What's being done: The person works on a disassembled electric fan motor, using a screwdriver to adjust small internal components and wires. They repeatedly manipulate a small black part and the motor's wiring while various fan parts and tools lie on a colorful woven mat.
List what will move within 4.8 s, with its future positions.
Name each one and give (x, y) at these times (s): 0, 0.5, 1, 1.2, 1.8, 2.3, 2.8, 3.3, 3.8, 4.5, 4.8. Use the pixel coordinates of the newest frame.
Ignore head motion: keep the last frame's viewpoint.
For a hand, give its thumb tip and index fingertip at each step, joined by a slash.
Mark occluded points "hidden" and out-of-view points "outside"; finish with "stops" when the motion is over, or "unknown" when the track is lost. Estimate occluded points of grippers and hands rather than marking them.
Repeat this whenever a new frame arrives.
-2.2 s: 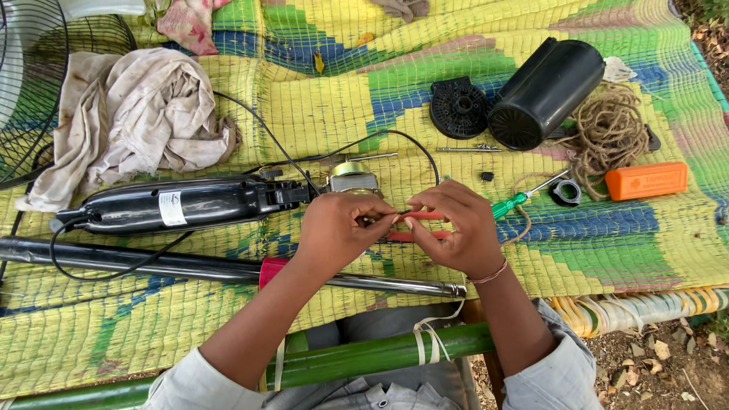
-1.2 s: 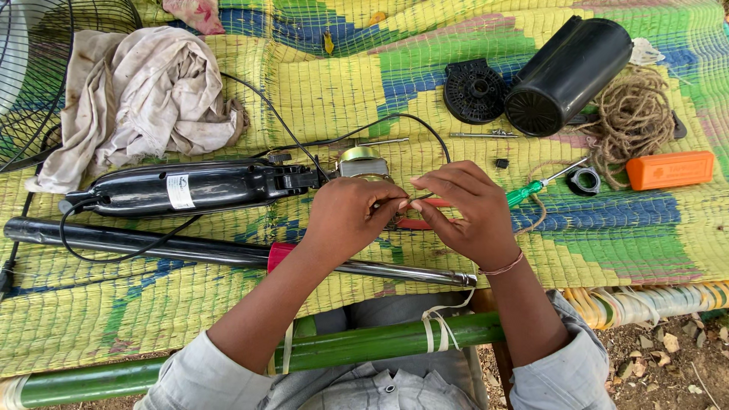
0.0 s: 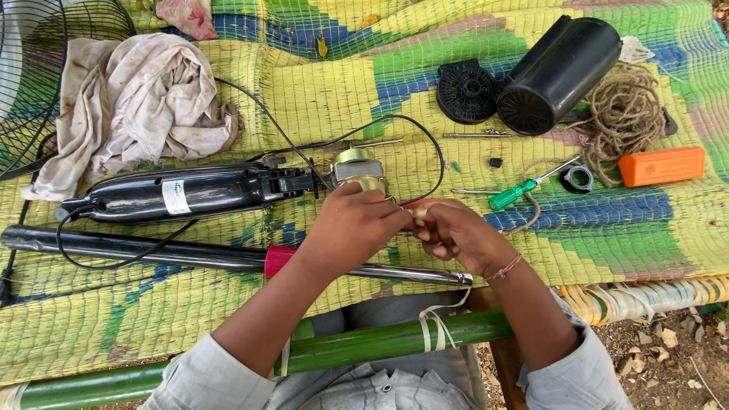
thin motor wire ends: (410, 210) (415, 209) (416, 207) (417, 211) (411, 212) (414, 208) (412, 212) (410, 216) (406, 221) (412, 214) (393, 208)
left hand: (400, 227)/(402, 218) (388, 220)/(408, 209) (402, 225)/(405, 222) (402, 225)/(405, 219) (393, 221)/(408, 210) (403, 225)/(402, 218) (391, 219)/(405, 211) (402, 230)/(404, 224) (387, 227)/(402, 222) (389, 225)/(407, 213) (388, 189)/(397, 174)
right hand: (421, 205)/(422, 224) (420, 220)/(422, 207) (418, 212)/(419, 220) (425, 209)/(420, 224) (417, 226)/(419, 218) (418, 213)/(411, 220) (419, 227)/(423, 217) (413, 231)/(415, 225) (414, 237)/(416, 223) (429, 211)/(420, 221) (400, 228)/(399, 207)

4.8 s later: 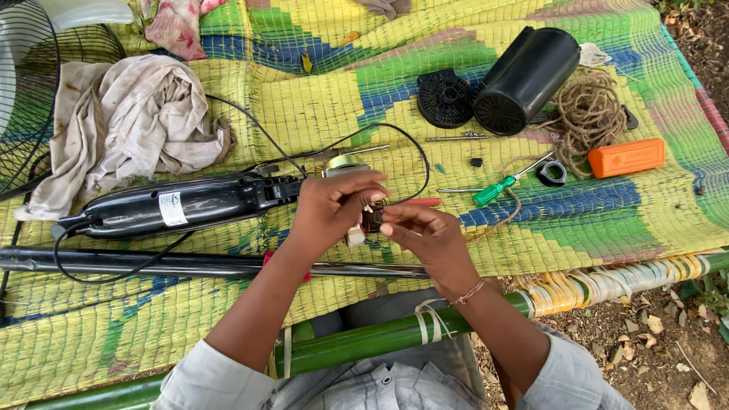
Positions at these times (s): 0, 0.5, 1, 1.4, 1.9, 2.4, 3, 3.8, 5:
thin motor wire ends: (379, 211) (366, 210) (365, 205) (368, 203) (372, 200) (377, 200) (377, 198) (378, 198) (389, 204)
left hand: (374, 192)/(382, 178) (328, 165)/(336, 163) (321, 160)/(325, 153) (317, 158)/(327, 160) (329, 160)/(337, 153) (357, 175)/(361, 164) (365, 183)/(371, 177) (369, 193)/(377, 189) (370, 199)/(389, 193)
right hand: (387, 230)/(386, 210) (384, 230)/(367, 220) (382, 212)/(380, 202) (383, 204)/(383, 196) (381, 210)/(380, 200) (382, 211)/(381, 202) (380, 206)/(401, 189) (384, 207)/(404, 189) (385, 215)/(393, 192)

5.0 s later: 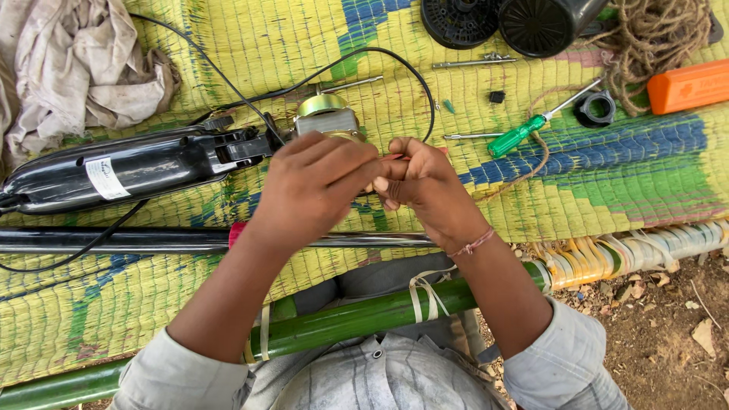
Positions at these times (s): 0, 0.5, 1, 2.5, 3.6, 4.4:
thin motor wire ends: (380, 170) (367, 164) (366, 170) (365, 170) (360, 164) (358, 164)
left hand: (353, 168)/(376, 161) (364, 163)/(355, 157) (364, 164)/(360, 166) (366, 162)/(356, 164) (351, 147)/(361, 134) (354, 150)/(350, 140)
right hand: (377, 181)/(388, 148) (378, 167)/(396, 136) (375, 174)/(388, 147) (367, 176)/(388, 137) (374, 170)/(400, 158) (372, 171)/(393, 153)

